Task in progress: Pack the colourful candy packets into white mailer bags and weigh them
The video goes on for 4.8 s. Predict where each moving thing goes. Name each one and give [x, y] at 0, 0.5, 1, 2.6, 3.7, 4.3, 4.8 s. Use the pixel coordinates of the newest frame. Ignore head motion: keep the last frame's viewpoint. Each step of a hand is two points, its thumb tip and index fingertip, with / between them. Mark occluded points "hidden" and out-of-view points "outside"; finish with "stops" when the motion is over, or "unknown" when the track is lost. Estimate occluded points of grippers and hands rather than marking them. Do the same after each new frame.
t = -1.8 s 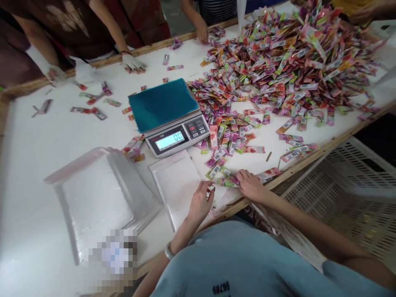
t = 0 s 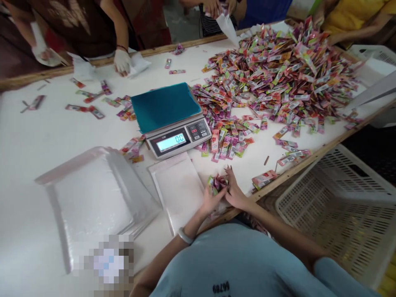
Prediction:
white mailer bag: [178, 190] [178, 190] [178, 190] [178, 190] [178, 190] [211, 206] [200, 196]
bunch of colourful candy packets: [218, 183] [213, 182] [207, 182] [213, 188] [189, 185] [181, 193] [198, 207]
right hand: [222, 189]/[222, 171] [236, 155]/[238, 149] [222, 179]/[218, 172] [208, 200]/[206, 192] [180, 201]/[177, 189] [179, 222]/[178, 208] [207, 223]/[212, 212]

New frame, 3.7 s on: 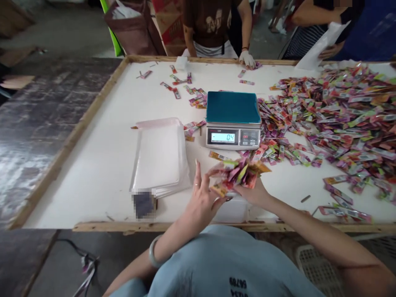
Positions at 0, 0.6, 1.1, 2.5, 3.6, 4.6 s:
white mailer bag: [229, 206] [237, 208] [236, 193] [225, 181] [214, 178] [214, 177]
bunch of colourful candy packets: [239, 173] [240, 174] [240, 195] [222, 180] [215, 179] [214, 178]
right hand: [227, 182]/[227, 172] [233, 195]/[230, 185] [244, 212]/[254, 205] [280, 192]/[283, 186] [271, 172]/[279, 159] [271, 158]/[272, 154]

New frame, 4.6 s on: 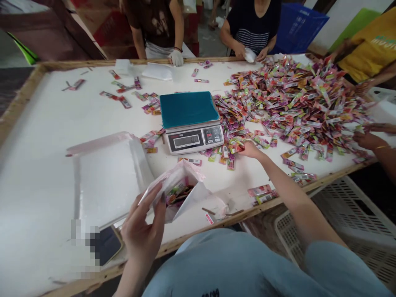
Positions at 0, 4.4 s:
white mailer bag: [176, 192] [1, 192]
right hand: [238, 151]/[238, 147] [227, 187]/[221, 176]

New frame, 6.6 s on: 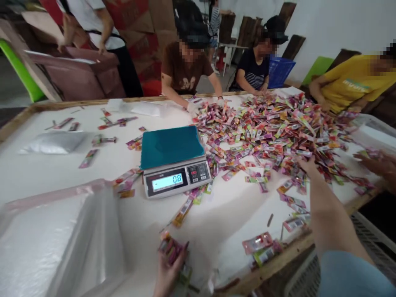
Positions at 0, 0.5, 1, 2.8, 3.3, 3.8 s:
bunch of colourful candy packets: [173, 251] [174, 250] hidden outside outside outside
left hand: [185, 250]/[177, 247] [191, 249]/[185, 251] unknown

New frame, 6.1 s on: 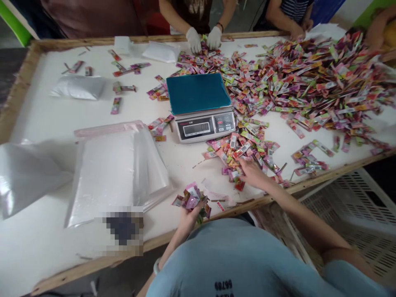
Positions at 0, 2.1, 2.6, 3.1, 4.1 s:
bunch of colourful candy packets: hidden [221, 200] [222, 212] [210, 221] [192, 204]
white mailer bag: hidden hidden [203, 214] [207, 217] [182, 211]
right hand: [241, 172]/[237, 162] [203, 210]/[199, 191] [222, 223]/[222, 188] [220, 217]/[221, 204] [250, 149]/[255, 143]

